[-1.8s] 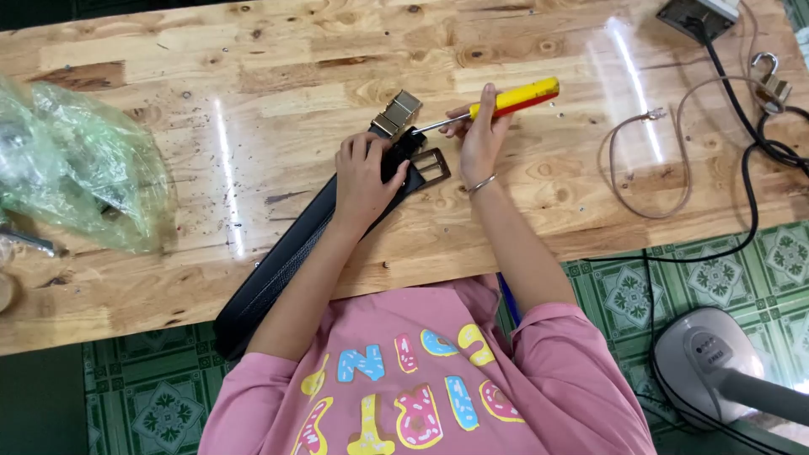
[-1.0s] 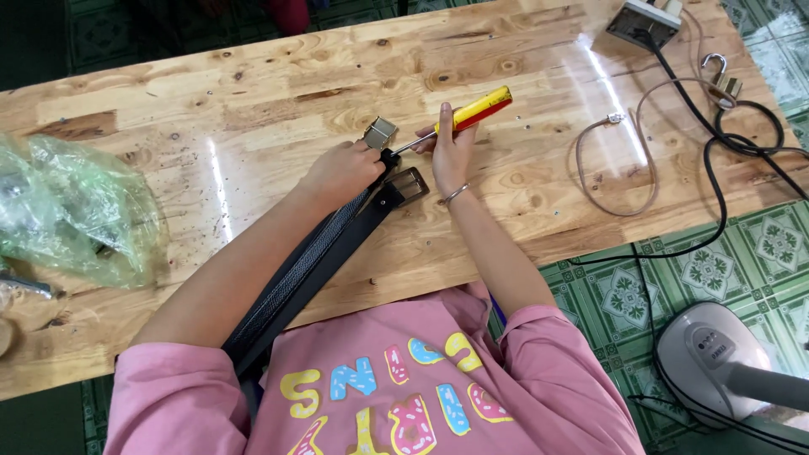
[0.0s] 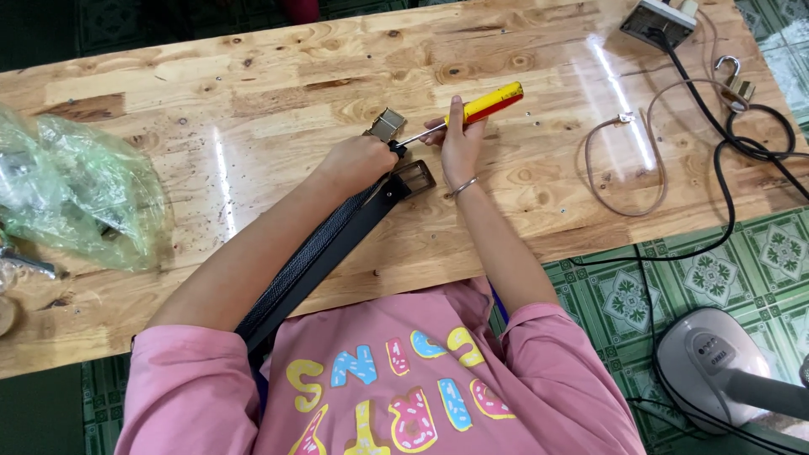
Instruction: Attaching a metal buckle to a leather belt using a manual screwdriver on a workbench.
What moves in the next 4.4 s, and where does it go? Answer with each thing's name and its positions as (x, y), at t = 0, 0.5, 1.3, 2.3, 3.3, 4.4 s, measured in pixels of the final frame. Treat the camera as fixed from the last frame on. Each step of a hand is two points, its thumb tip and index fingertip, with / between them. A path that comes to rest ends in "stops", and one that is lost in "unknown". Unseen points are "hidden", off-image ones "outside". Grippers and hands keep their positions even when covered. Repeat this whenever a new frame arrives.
yellow and red screwdriver: (470, 112) (470, 111) (472, 111) (481, 116) (472, 109) (452, 122)
textured belt with black buckle: (315, 245) (315, 246) (392, 157) stops
left hand: (382, 158)/(376, 167) (373, 167)/(379, 164) (398, 208)/(389, 161) (395, 187)/(388, 164) (406, 201)/(383, 157) (389, 204)/(374, 168)
right hand: (458, 98)/(461, 106) (455, 98)/(459, 107) (457, 99)/(463, 106) (477, 97)/(473, 107) (448, 103)/(454, 102) (434, 123)/(433, 120)

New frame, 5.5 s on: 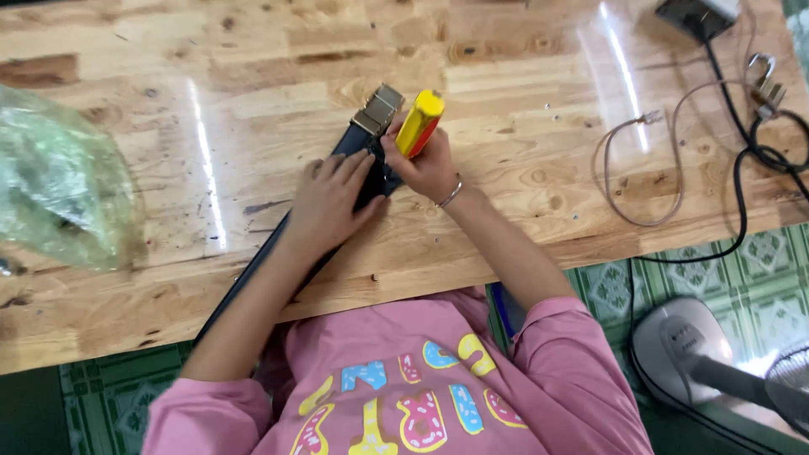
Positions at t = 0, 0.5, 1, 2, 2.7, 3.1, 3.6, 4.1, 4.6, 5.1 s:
yellow and red screwdriver: (416, 130) (438, 219) (456, 219) (408, 136) (413, 149) (411, 127) (408, 128) (415, 130) (416, 133) (412, 140)
black belt with gold plate buckle: (277, 238) (288, 215) (282, 200) (310, 182) (298, 172) (294, 176) (287, 185) (285, 187) (290, 190) (289, 195)
black belt with pin buckle: (326, 258) (321, 241) (319, 244) (337, 199) stops
left hand: (383, 201)/(373, 155) (383, 206)/(356, 176) (380, 205)/(362, 180) (346, 130)/(365, 123) (351, 107)/(359, 96) (356, 111)/(368, 104) (360, 112)/(371, 107) (369, 113)/(378, 110) (379, 120)/(385, 115) (361, 110)/(371, 103)
right hand: (385, 139)/(391, 129) (395, 203)/(408, 187) (403, 202)/(394, 213) (384, 151)/(407, 122) (381, 161)/(400, 142) (381, 154)/(393, 133) (386, 151)/(402, 128) (409, 146)/(396, 135) (392, 152)/(400, 130) (395, 161)/(414, 138)

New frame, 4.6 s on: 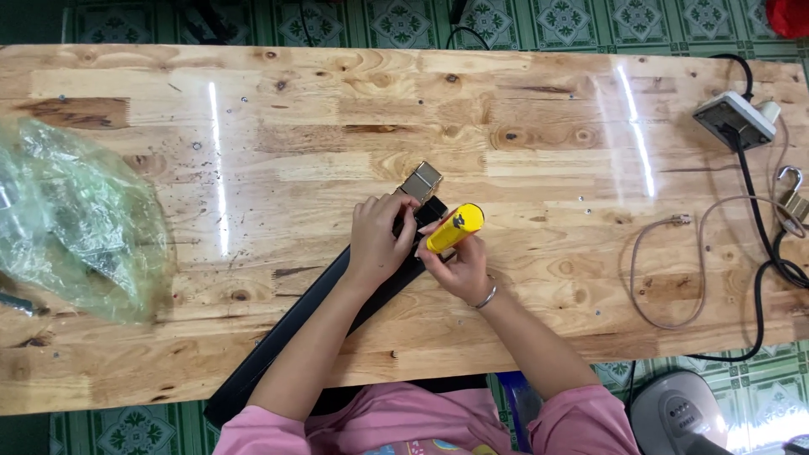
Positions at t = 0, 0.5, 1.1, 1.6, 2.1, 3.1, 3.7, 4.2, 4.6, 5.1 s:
yellow and red screwdriver: (450, 231) (443, 234) (451, 243) (448, 239) (445, 239) (452, 237) (461, 222) (462, 216) (462, 211) (465, 209)
left hand: (411, 212)/(418, 207) (394, 200)/(405, 194) (389, 195)/(400, 192) (386, 195)/(398, 191) (381, 194)/(393, 191) (386, 197)/(398, 194) outside outside outside outside
right hand: (423, 248)/(434, 226) (424, 253)/(446, 232) (413, 251)/(428, 245) (434, 255)/(422, 234) (426, 257)/(431, 237) (424, 259)/(420, 229) (439, 244)/(430, 233) (440, 241)/(433, 227) stops

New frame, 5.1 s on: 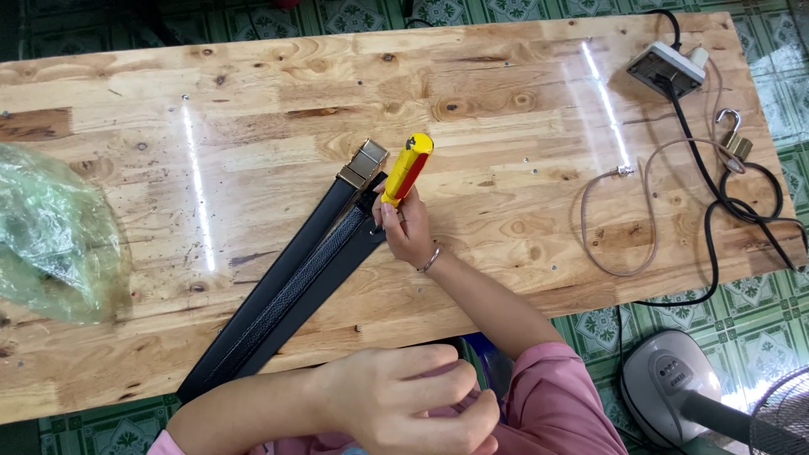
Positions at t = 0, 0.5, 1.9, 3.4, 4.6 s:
yellow and red screwdriver: (403, 174) (404, 175) (395, 191) (378, 197) (387, 203)
left hand: (494, 440)/(484, 403) (480, 430)/(475, 402) (460, 435)/(481, 427) (298, 178)/(281, 161) (289, 177)/(273, 161)
right hand: (382, 203)/(376, 193) (382, 203)/(376, 192) (374, 214)/(372, 202) (364, 220)/(361, 210) (359, 224)/(368, 211)

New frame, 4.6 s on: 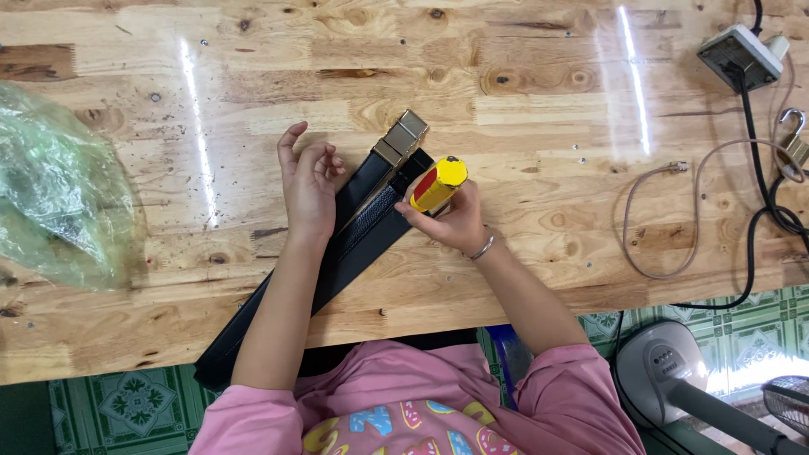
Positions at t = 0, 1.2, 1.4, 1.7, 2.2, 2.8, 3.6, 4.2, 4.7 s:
yellow and red screwdriver: (434, 188) (507, 154) (545, 131) (544, 126) (499, 131) (499, 127) stops
left hand: (323, 147)/(304, 127) (323, 149)/(314, 129) (325, 147)/(324, 134) (329, 148)/(336, 140) (381, 159)/(378, 137) (490, 340)/(494, 317) (527, 428)/(549, 411) (541, 438)/(549, 416) (545, 441)/(550, 421)
right hand: (400, 209)/(412, 196) (454, 164)/(487, 154) (511, 122)/(510, 129) (528, 113)/(516, 114) (461, 135)/(465, 133) (464, 129)/(469, 119) stops

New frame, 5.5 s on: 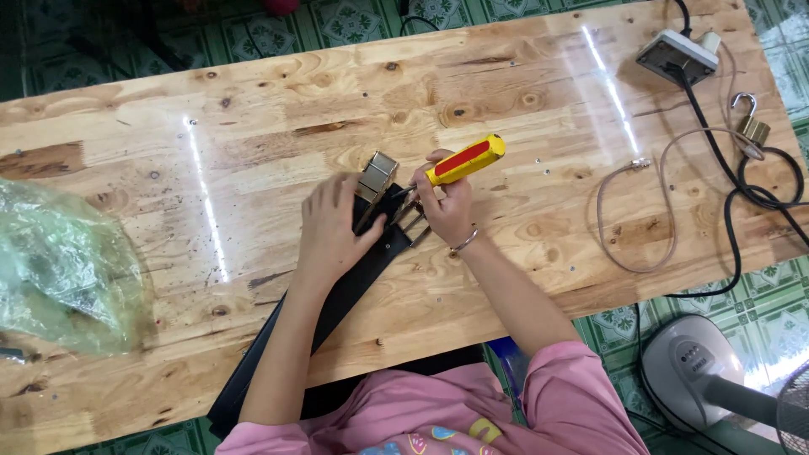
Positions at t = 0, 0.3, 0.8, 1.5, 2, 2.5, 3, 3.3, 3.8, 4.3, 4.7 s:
yellow and red screwdriver: (455, 166) (454, 170) (464, 169) (451, 177) (468, 173) (461, 167) (469, 168) (484, 172) (489, 150) stops
black belt with gold plate buckle: (291, 293) (290, 292) (297, 285) (298, 286) (296, 284) (298, 278) (299, 282) (294, 284) (296, 281) (304, 274) (311, 269)
black belt with pin buckle: (339, 302) (339, 302) (339, 302) (339, 302) (339, 302) (344, 297) (348, 296) (344, 294) (348, 293) (404, 224) (411, 218)
textured belt with black buckle: (382, 210) (382, 210) (382, 210) (382, 210) (382, 210) (382, 210) (382, 210) (382, 210) (384, 193) (391, 187) (390, 188)
left hand: (378, 212)/(360, 174) (382, 218)/(360, 184) (395, 214)/(360, 170) (395, 214)/(359, 167) (392, 211)/(366, 172) (392, 210)/(371, 174) (391, 211)/(368, 173) (335, 194)/(333, 171) (393, 219)/(395, 211) (413, 242)/(410, 208) (411, 235)/(421, 212)
right hand: (421, 173)/(430, 160) (424, 168)/(434, 157) (428, 168)/(435, 161) (415, 178)/(422, 173) (436, 175)/(437, 173) (427, 173)/(435, 164) (435, 168)/(440, 159) (451, 168)/(455, 159) (475, 139)/(473, 138) stops

